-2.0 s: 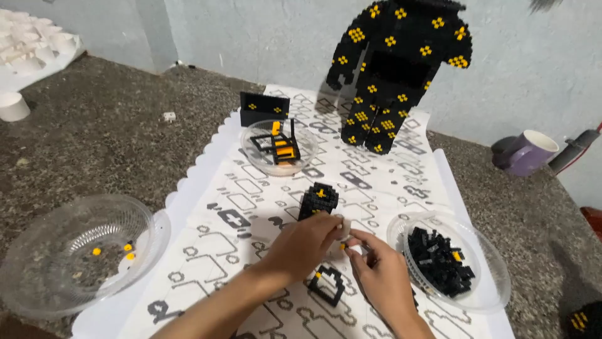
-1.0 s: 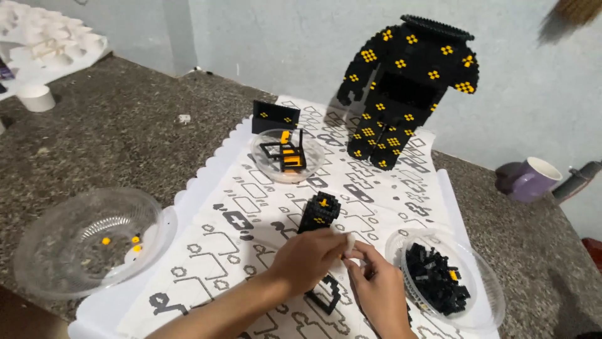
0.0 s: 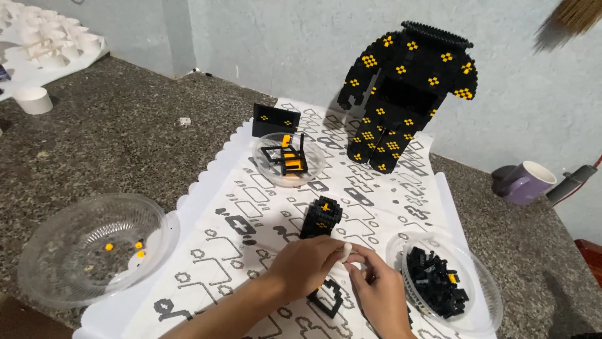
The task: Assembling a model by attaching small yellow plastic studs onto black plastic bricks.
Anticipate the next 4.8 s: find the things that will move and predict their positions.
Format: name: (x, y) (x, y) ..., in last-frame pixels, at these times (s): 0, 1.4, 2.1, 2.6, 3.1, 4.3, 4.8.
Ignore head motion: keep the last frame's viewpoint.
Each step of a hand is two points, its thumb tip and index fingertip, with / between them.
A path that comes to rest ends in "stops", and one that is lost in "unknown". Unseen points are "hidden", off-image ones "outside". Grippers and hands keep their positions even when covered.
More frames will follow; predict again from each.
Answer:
left hand: (343, 251)/(342, 256) (343, 247)/(338, 256) (347, 249)/(334, 264) (345, 261)/(345, 265) (346, 253)/(338, 265) (346, 256)/(338, 269) (343, 257)/(342, 262)

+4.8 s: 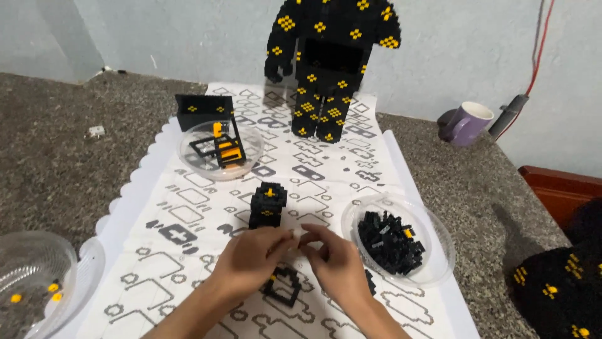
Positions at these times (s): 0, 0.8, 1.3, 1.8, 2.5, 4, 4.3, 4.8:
left hand: (291, 241)/(293, 245) (284, 232)/(287, 236) (280, 238)/(288, 238) (283, 240)/(288, 230) (298, 237)/(300, 243) (293, 231)/(299, 230) stops
right hand: (306, 249)/(302, 229) (306, 251)/(299, 229) (301, 249)/(303, 226) (302, 246)/(304, 225) (312, 245)/(309, 225) (361, 223)/(359, 210) (385, 238)/(394, 217) (387, 246)/(391, 225)

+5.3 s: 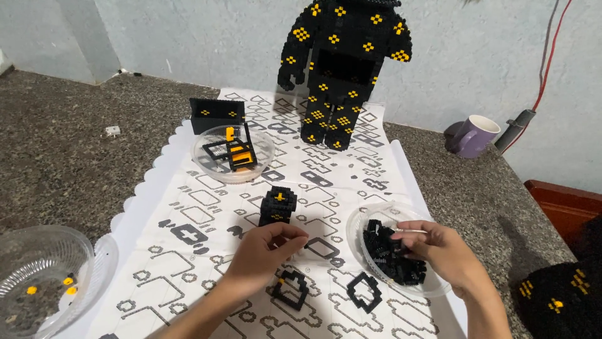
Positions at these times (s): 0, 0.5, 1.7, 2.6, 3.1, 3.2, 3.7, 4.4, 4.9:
right hand: (407, 241)/(398, 227) (421, 231)/(405, 216) (399, 259)/(391, 223) (397, 245)/(388, 223) (344, 255)/(332, 254) (321, 269)/(313, 258) (315, 258)/(315, 244) stops

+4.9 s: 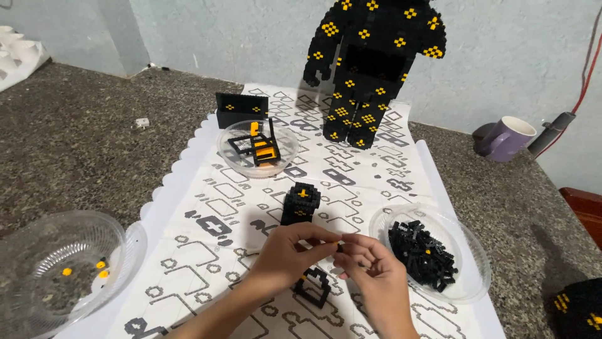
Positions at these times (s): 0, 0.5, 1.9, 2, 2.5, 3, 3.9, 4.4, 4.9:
small yellow stud: (340, 243) (336, 245) hidden hidden (329, 232) (330, 233) hidden hidden hidden
tiny black brick: (340, 249) (337, 250) (328, 235) stops
left hand: (334, 246)/(341, 239) (333, 248)/(337, 243) (323, 233)/(330, 229) stops
right hand: (339, 257)/(341, 237) (334, 261)/(335, 237) (336, 260)/(334, 253) (341, 260)/(335, 253) (451, 261)/(435, 256) (445, 266)/(423, 243) (422, 258)/(415, 240) (435, 251)/(423, 228) (441, 252)/(430, 233)

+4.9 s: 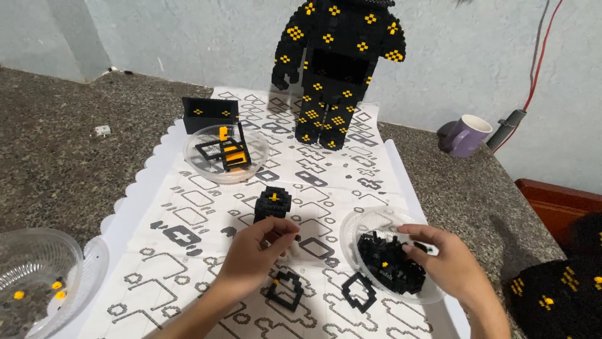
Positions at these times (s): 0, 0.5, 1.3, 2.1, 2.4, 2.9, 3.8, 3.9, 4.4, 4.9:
small yellow stud: hidden hidden hidden hidden hidden hidden (293, 234) (294, 235) (303, 244) hidden
tiny black brick: (297, 238) (298, 239) (307, 260) (297, 241) (297, 242) hidden hidden hidden hidden hidden
small yellow stud: (385, 265) (388, 259) (389, 248) (387, 235) (386, 230) (362, 238) (317, 252) (315, 250) (306, 253) (297, 260)
left hand: (291, 237)/(299, 231) (292, 238)/(300, 233) (304, 256)/(307, 256) (293, 241)/(299, 238) (293, 242)/(300, 238) (301, 246)/(306, 242) (292, 237)/(299, 230) (293, 238)/(300, 231) (303, 247)/(306, 242) (305, 249)/(308, 246)
right hand: (405, 248)/(395, 230) (385, 269)/(384, 257) (387, 251)/(384, 249) (393, 245)/(391, 258) (389, 236)/(381, 227) (320, 258)/(309, 251) (321, 254)/(322, 248) (323, 255)/(319, 243) (319, 259)/(321, 239) (313, 263)/(319, 240)

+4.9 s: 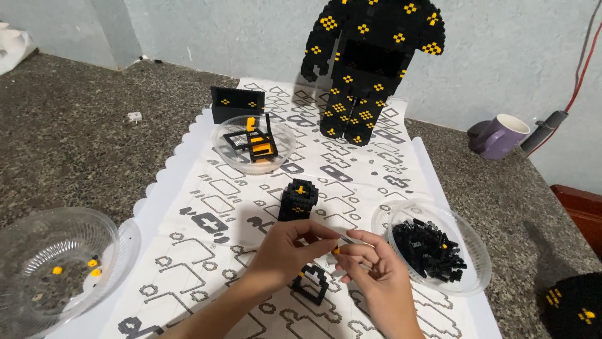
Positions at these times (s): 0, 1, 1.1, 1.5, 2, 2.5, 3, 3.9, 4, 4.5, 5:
left hand: (335, 242)/(338, 239) (334, 240)/(338, 241) (334, 240)/(337, 240) (333, 239)/(336, 241) (334, 240)/(337, 240) (332, 242)/(336, 243) (334, 247)/(338, 245) (335, 249)/(336, 247) (337, 253)/(337, 248) (342, 262)/(334, 251) (341, 264)/(332, 254)

